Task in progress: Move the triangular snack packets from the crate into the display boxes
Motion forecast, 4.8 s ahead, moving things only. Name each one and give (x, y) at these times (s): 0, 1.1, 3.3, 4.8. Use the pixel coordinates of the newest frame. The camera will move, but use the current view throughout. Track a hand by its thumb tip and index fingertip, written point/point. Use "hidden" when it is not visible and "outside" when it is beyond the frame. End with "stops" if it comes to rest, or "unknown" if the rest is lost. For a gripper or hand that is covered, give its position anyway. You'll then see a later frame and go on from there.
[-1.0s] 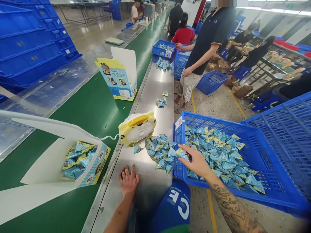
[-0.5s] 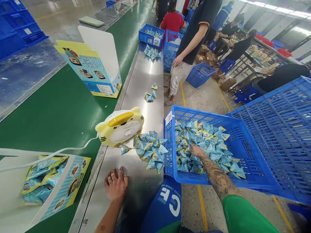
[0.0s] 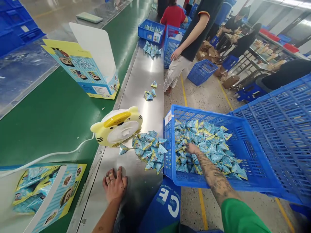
right hand: (186, 148)/(185, 146) (189, 153)/(190, 149) (193, 135)/(191, 133) (179, 141)/(181, 139)

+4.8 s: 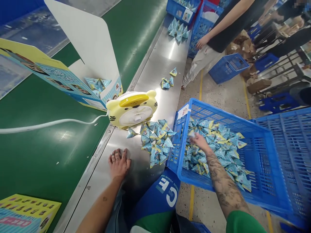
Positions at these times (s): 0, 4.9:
right hand: (189, 137)/(192, 136) (197, 130)/(193, 127)

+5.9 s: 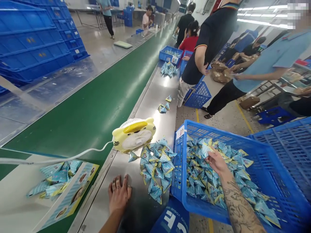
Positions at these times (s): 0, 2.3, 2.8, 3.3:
right hand: (211, 152)/(209, 148) (195, 148)/(192, 147) unknown

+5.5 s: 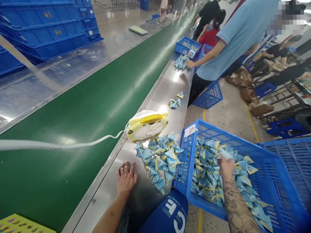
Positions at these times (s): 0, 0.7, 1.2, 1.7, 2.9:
right hand: (215, 152)/(217, 152) (208, 146)/(207, 147) unknown

